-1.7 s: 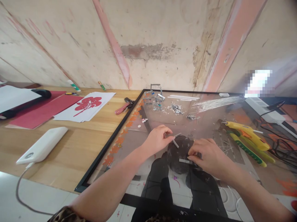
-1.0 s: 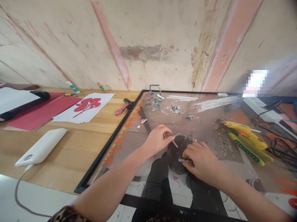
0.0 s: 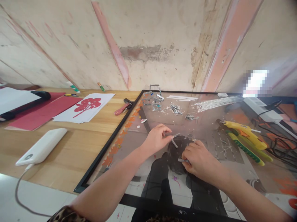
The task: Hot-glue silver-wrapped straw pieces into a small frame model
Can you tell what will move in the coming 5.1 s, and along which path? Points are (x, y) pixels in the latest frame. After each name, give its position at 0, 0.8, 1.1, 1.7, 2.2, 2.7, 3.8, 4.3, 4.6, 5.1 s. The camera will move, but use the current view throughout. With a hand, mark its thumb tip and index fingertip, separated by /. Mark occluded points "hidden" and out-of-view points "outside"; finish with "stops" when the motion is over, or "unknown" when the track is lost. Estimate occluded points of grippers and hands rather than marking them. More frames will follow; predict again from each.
yellow hot glue gun: (244, 131) (244, 131) (244, 131) (244, 131) (244, 131) (244, 131) (244, 131) (251, 123) (256, 118) (224, 141)
short straight silver straw piece: (183, 160) (183, 161) (183, 161) (182, 167) (187, 158) (186, 161) stops
left hand: (172, 137)/(172, 133) (173, 136)/(172, 132) (173, 136)/(173, 132) (177, 141)/(179, 135) (184, 158)/(182, 154) (182, 164)/(181, 160) (182, 163)/(181, 162) (182, 164)/(181, 162) (182, 163)/(181, 163) (180, 161)/(180, 161)
right hand: (185, 159)/(187, 162) (187, 161)/(187, 163) (188, 160)/(187, 163) (189, 168)/(186, 170) (196, 158)/(192, 159) (194, 164)/(194, 159) (230, 141)/(231, 140) unknown

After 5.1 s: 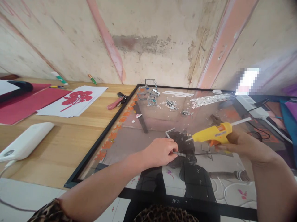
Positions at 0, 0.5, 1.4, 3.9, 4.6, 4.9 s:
yellow hot glue gun: (217, 133) (212, 137) (204, 144) (238, 121) (232, 125) (232, 125)

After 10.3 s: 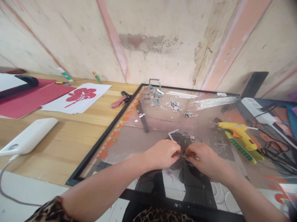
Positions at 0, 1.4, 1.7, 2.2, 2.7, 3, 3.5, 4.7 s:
left hand: (177, 156)/(179, 158) (178, 156)/(179, 157) (178, 156)/(178, 157) (176, 143)/(177, 145) (168, 129)/(170, 129) (169, 130)/(171, 131) (170, 132)/(172, 133) (177, 156)/(178, 156)
right hand: (189, 156)/(188, 158) (189, 155)/(187, 159) (188, 156)/(187, 158) (197, 148)/(197, 151) (192, 153)/(190, 154) (186, 159)/(183, 155) (184, 159)/(185, 158) (186, 156)/(186, 157)

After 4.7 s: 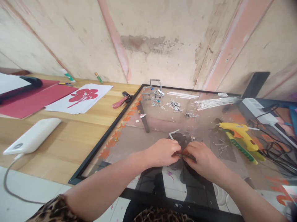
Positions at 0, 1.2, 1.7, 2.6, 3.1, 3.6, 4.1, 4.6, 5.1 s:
short straight silver straw piece: (182, 155) (182, 156) (182, 156) (182, 155) (182, 155) (182, 155) (182, 156) (182, 155) (185, 148)
left hand: (177, 156)/(179, 156) (177, 156)/(180, 156) (177, 156)/(179, 156) (181, 157)/(181, 156) (181, 157)/(182, 156) (170, 132)/(171, 133) (170, 136)/(174, 133) (171, 136)/(175, 132) (170, 138)/(174, 135)
right hand: (187, 156)/(186, 157) (187, 157)/(186, 159) (188, 158)/(184, 159) (188, 156)/(188, 158) (189, 155)/(188, 157) (185, 158)/(183, 153) (184, 156)/(184, 157) (185, 156)/(186, 157) (187, 148)/(187, 148)

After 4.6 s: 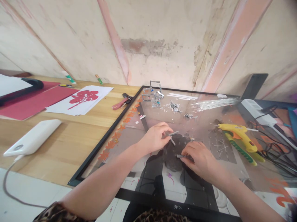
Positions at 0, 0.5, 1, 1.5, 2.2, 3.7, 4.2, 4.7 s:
short straight silver straw piece: (181, 157) (184, 149) (183, 150) (183, 148) (183, 146) (180, 147) stops
left hand: (170, 137)/(174, 133) (170, 139)/(173, 136) (170, 138)/(173, 135) (170, 140)/(173, 136) (169, 141)/(173, 136) (171, 141)/(177, 141) stops
right hand: (184, 157)/(186, 158) (186, 150)/(186, 150) (187, 152)/(187, 152) (186, 151)/(188, 150) (186, 146)/(184, 148) (184, 147)/(183, 148) stops

